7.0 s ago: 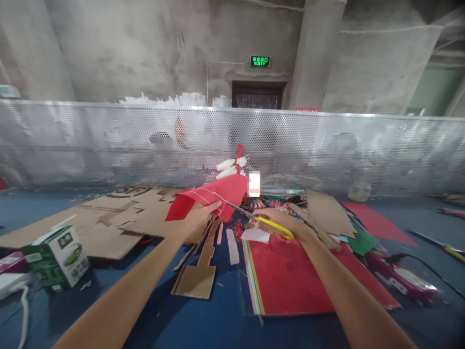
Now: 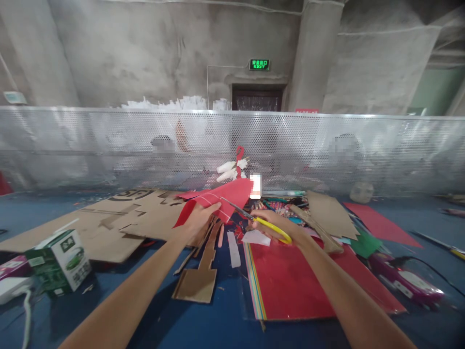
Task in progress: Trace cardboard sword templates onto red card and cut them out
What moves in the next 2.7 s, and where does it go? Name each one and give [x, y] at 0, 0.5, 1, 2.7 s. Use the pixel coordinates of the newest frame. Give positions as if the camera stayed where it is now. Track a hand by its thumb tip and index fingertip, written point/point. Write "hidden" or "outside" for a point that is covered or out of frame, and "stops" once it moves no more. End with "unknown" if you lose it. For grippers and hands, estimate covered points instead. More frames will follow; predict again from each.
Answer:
red card with traced white outline: [222, 198] [219, 201] [224, 207] [227, 209]
yellow-handled scissors: [259, 221] [264, 221] [267, 223] [271, 225]
left hand: [222, 202]/[220, 203] [221, 201]/[220, 199] [225, 206]/[223, 198] [226, 212]/[224, 203]
right hand: [249, 226]/[257, 227] [258, 225]/[256, 227] [265, 227]/[263, 228] [267, 236]/[261, 231]

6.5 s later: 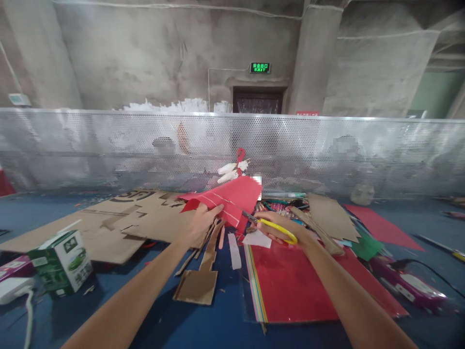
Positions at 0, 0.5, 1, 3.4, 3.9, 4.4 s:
right hand: [256, 226]/[259, 230] [254, 229]/[259, 230] [251, 228]/[253, 229] [251, 229]/[252, 228] [251, 234]/[254, 233] [249, 229]/[250, 232]

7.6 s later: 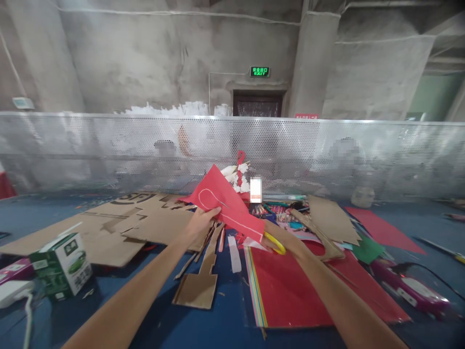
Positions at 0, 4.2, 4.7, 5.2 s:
red card with traced white outline: [223, 202] [237, 207] stops
yellow-handled scissors: [269, 238] hidden hidden [257, 229]

